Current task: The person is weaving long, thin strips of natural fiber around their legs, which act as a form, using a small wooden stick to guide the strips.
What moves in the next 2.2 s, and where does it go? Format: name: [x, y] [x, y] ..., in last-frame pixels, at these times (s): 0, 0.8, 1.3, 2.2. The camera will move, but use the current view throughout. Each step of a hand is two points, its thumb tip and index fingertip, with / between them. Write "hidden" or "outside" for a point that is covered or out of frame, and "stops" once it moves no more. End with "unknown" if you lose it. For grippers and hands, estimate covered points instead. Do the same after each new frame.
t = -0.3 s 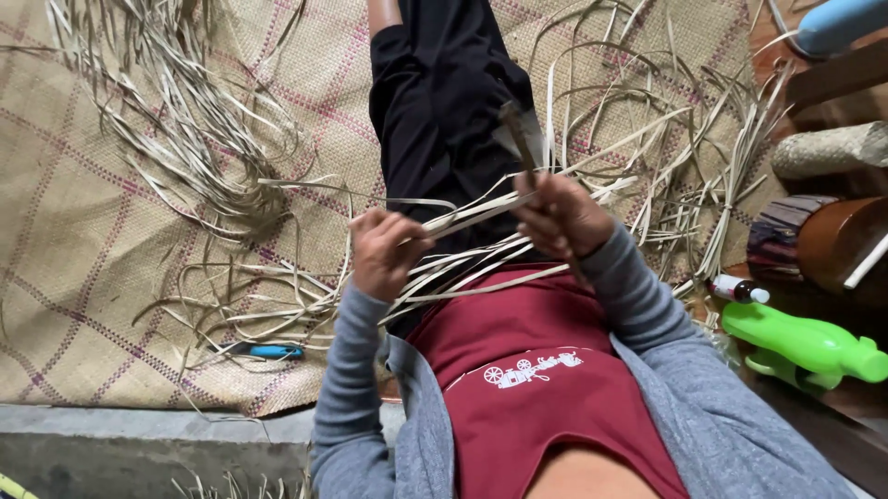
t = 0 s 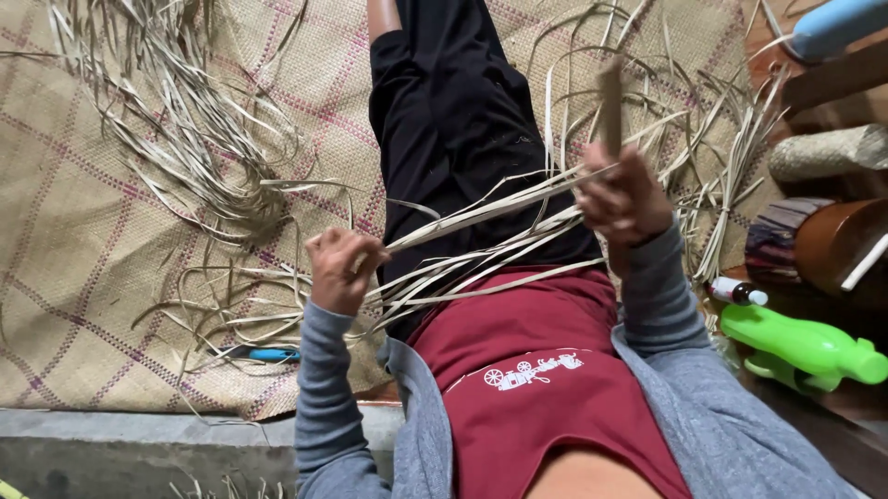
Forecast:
small wooden stick: [613, 166] [653, 142] [630, 95] [591, 20]
small bunch of long fiber strips: [488, 209] [516, 206] [474, 218] [475, 211]
left hand: [380, 248]/[374, 250] [426, 266]/[421, 262] [226, 370]/[228, 366] [330, 146]/[312, 119]
right hand: [654, 134]/[633, 164] [628, 144]/[620, 127] [747, 57]/[743, 56] [577, 42]/[588, 30]

